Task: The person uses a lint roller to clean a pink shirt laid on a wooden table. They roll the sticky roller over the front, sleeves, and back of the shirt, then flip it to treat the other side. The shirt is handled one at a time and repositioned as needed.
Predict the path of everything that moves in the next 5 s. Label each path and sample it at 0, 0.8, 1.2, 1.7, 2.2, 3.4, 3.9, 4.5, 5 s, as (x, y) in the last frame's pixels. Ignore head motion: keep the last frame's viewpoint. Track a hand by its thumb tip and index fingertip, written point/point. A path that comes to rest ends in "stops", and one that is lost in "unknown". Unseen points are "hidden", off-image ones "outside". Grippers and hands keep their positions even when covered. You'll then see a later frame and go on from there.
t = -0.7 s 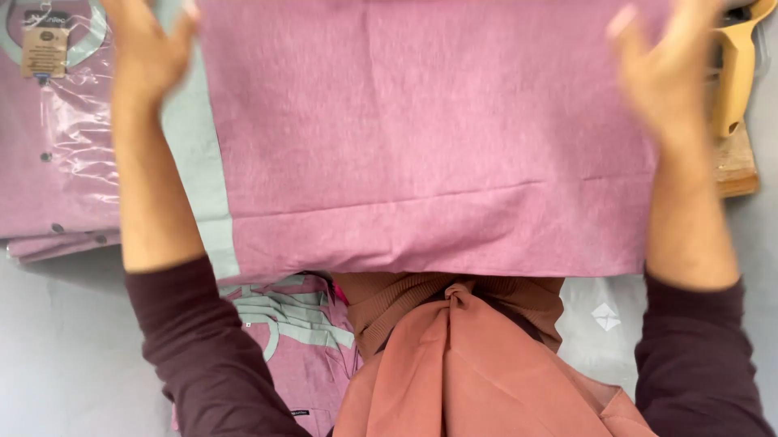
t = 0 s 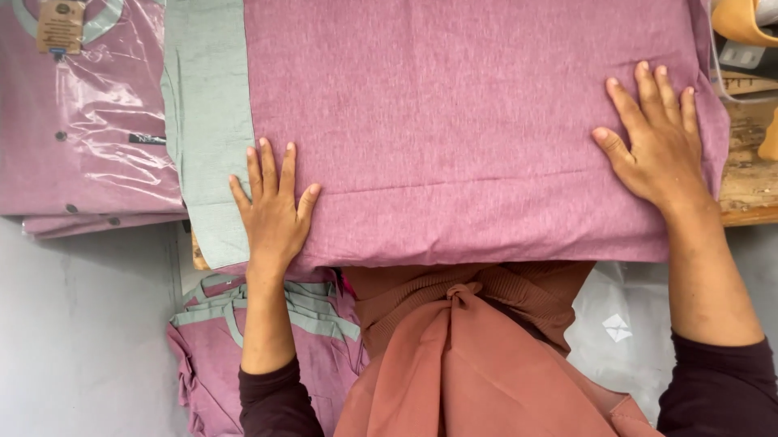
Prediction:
yellow lint roller: (751, 27) hidden hidden (218, 210) (451, 187) (474, 112) (264, 24) (616, 5) outside
left hand: (317, 185)/(290, 145) (214, 284)/(195, 279) (221, 284)/(191, 284) (215, 277)/(198, 276) (196, 282)/(182, 277) (202, 179)/(181, 163) (205, 57)/(200, 36) stops

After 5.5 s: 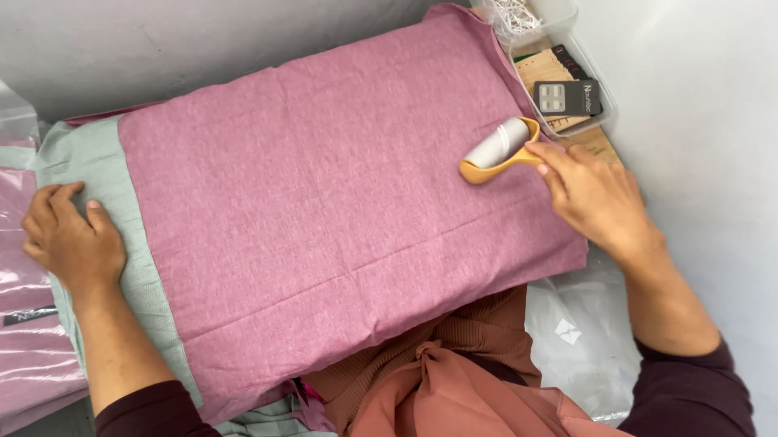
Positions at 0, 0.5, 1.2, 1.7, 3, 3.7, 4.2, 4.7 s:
yellow lint roller: (504, 152) (441, 54) (480, 100) (514, 145) (363, 316) (578, 234) (410, 231) (505, 216)
left hand: (92, 207)/(79, 189) (92, 207)/(80, 190) (92, 210)/(81, 190) (89, 210)/(78, 193) (88, 209)/(81, 191) (88, 215)/(80, 198) (117, 360)/(107, 343) (149, 420)/(112, 427)
right hand: (542, 172)/(527, 143) (459, 74)/(454, 53) (504, 121)/(494, 102) (545, 181)/(533, 154) (403, 298)/(377, 301) (633, 238)/(606, 223) (466, 232)/(440, 217) (540, 216)/(511, 204)

